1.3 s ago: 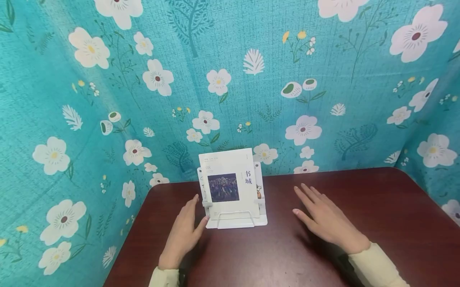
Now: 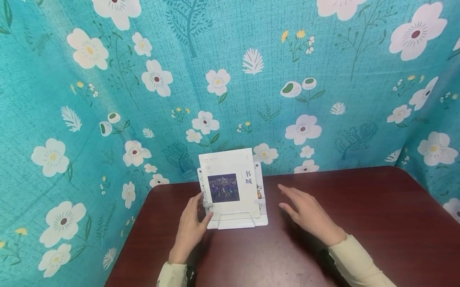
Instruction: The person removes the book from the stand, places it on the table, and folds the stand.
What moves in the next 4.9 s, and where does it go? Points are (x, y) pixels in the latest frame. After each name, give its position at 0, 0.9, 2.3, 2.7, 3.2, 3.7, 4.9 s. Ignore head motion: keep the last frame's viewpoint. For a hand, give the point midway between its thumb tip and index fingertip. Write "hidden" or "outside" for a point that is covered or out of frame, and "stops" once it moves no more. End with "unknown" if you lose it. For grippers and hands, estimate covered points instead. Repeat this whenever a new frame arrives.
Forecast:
left hand: (211, 203) (210, 198) (210, 193) (210, 193) (210, 193) (210, 193) (208, 185)
right hand: (283, 196) (272, 191) (261, 186) (261, 186) (260, 187) (260, 187) (260, 179)

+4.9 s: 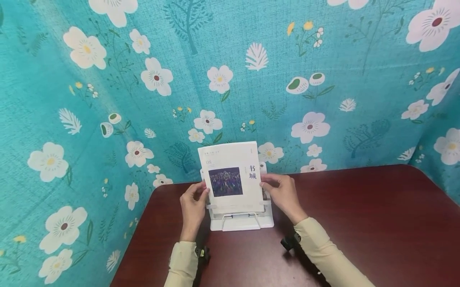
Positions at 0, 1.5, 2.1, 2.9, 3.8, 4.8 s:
white book with dark cover picture: (231, 179) (239, 171) (258, 174) (280, 183) (306, 190) (318, 200)
left hand: (211, 186) (216, 182) (233, 184) (254, 189) (279, 194) (293, 205)
right hand: (265, 180) (278, 171) (295, 176) (316, 180) (342, 188) (352, 197)

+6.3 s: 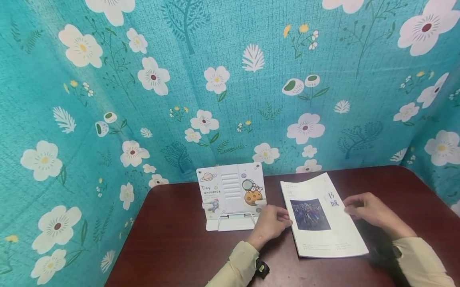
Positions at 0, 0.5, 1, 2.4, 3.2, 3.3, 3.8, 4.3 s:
left hand: (295, 220) (296, 222) (296, 223) (293, 215) (280, 198) (277, 196) (261, 194) (243, 194)
right hand: (349, 209) (350, 212) (349, 210) (342, 202) (316, 196) (313, 195) (304, 189) (293, 186)

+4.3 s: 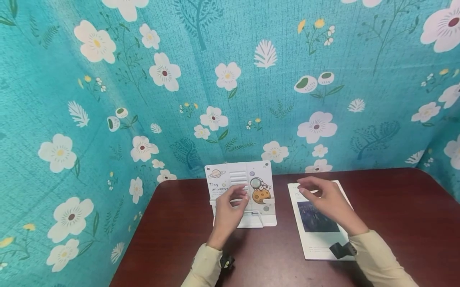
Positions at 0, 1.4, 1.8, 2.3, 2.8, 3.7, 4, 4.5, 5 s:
left hand: (251, 192) (212, 188) (209, 187) (213, 191) (214, 193) (213, 195) (212, 196) (213, 204) (215, 211)
right hand: (303, 186) (286, 184) (283, 184) (277, 184) (276, 186) (275, 188) (274, 188) (268, 189) (264, 191)

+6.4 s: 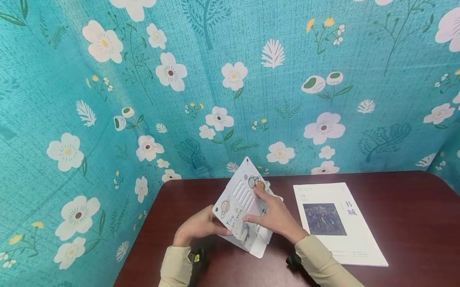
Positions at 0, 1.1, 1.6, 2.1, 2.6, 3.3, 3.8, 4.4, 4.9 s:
white folding book stand with space cartoons: (246, 206) (255, 207) (255, 207) (255, 205) (256, 205) (261, 205) (262, 205) (258, 205) (255, 205)
left hand: (239, 225) (268, 224) (254, 216) (252, 216) (255, 213) (254, 220) (256, 218) (253, 189) (244, 188)
right hand: (253, 202) (257, 199) (258, 208) (257, 216) (260, 215) (269, 213) (270, 213) (265, 215) (256, 219)

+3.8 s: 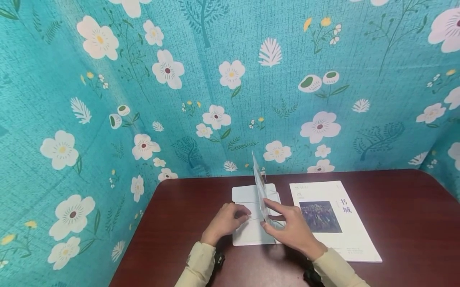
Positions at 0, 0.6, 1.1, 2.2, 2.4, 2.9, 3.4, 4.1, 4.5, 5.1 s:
white folding book stand with space cartoons: (259, 203) (255, 204) (252, 204) (245, 208) (245, 208) (248, 211) (249, 213) stops
left hand: (253, 217) (250, 187) (242, 186) (221, 199) (221, 200) (220, 208) (221, 213) stops
right hand: (267, 211) (262, 213) (253, 217) (255, 232) (256, 234) (259, 237) (259, 239) (258, 238) (255, 214) (257, 186)

